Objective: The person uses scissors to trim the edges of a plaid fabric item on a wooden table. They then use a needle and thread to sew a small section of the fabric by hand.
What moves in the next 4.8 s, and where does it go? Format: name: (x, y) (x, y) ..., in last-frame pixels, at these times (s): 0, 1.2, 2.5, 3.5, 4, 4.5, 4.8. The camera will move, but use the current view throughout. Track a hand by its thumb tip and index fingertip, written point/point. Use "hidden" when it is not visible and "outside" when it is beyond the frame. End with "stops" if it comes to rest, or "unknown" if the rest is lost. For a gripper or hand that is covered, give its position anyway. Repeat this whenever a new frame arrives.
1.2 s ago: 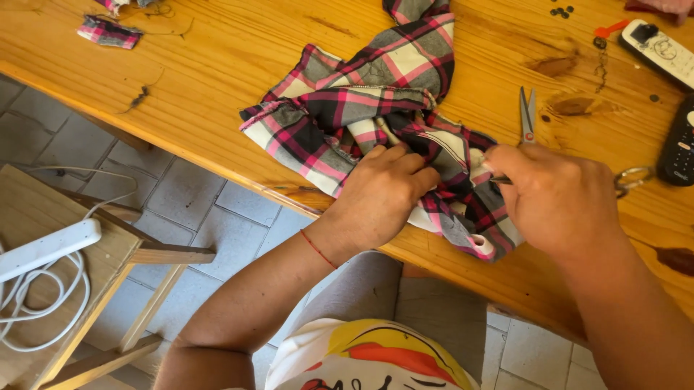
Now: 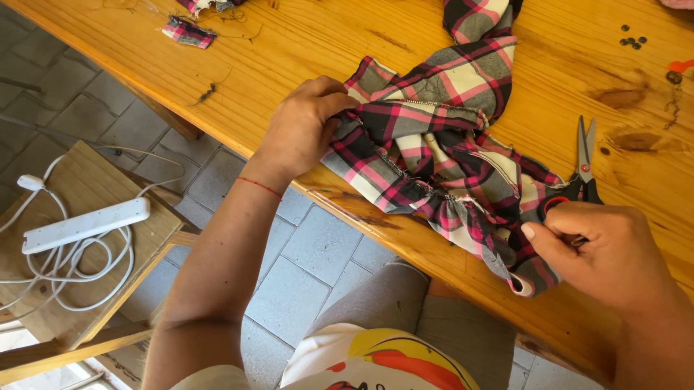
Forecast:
pink and black plaid fabric: (439, 157) (438, 155) (449, 154) (465, 166) (450, 171) (442, 168) (439, 168)
thin metal tool with looped end: (596, 238) (586, 239) (591, 252) (653, 280) (641, 277) stops
left hand: (335, 121)/(356, 105) (331, 97)/(337, 99) (361, 90)/(373, 80) (443, 200)/(422, 193) (396, 219)/(368, 208) (377, 196)/(364, 196) (329, 165)/(345, 170)
right hand: (533, 226)/(590, 249) (526, 236)/(557, 259) (520, 241)/(555, 269) (580, 255)/(610, 299) (570, 252)/(599, 295) (568, 253)/(600, 298) (567, 257)/(598, 301)

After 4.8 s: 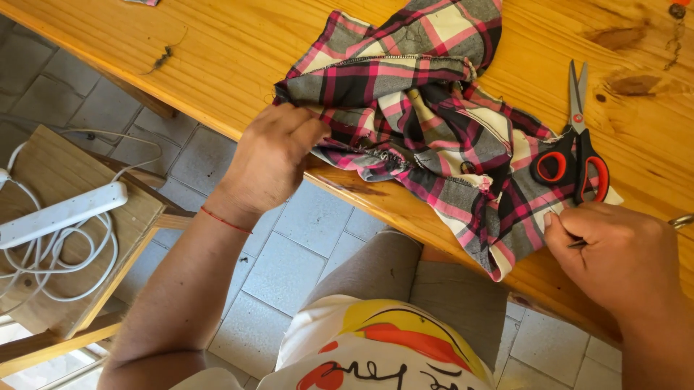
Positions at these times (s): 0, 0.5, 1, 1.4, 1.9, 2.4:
thin metal tool with looped end: (633, 231) (642, 240) (646, 243) (663, 250) (681, 256) (685, 272)
left hand: (304, 129)/(322, 134) (354, 112)/(352, 109) (400, 149)/(389, 156) (279, 96)/(286, 99) (465, 190)/(462, 193) (319, 117)/(322, 129)
right hand: (558, 211)/(588, 253) (566, 217)/(596, 260) (568, 220)/(598, 263) (586, 224)/(613, 267) (598, 226)/(627, 272) (609, 238)/(632, 284)

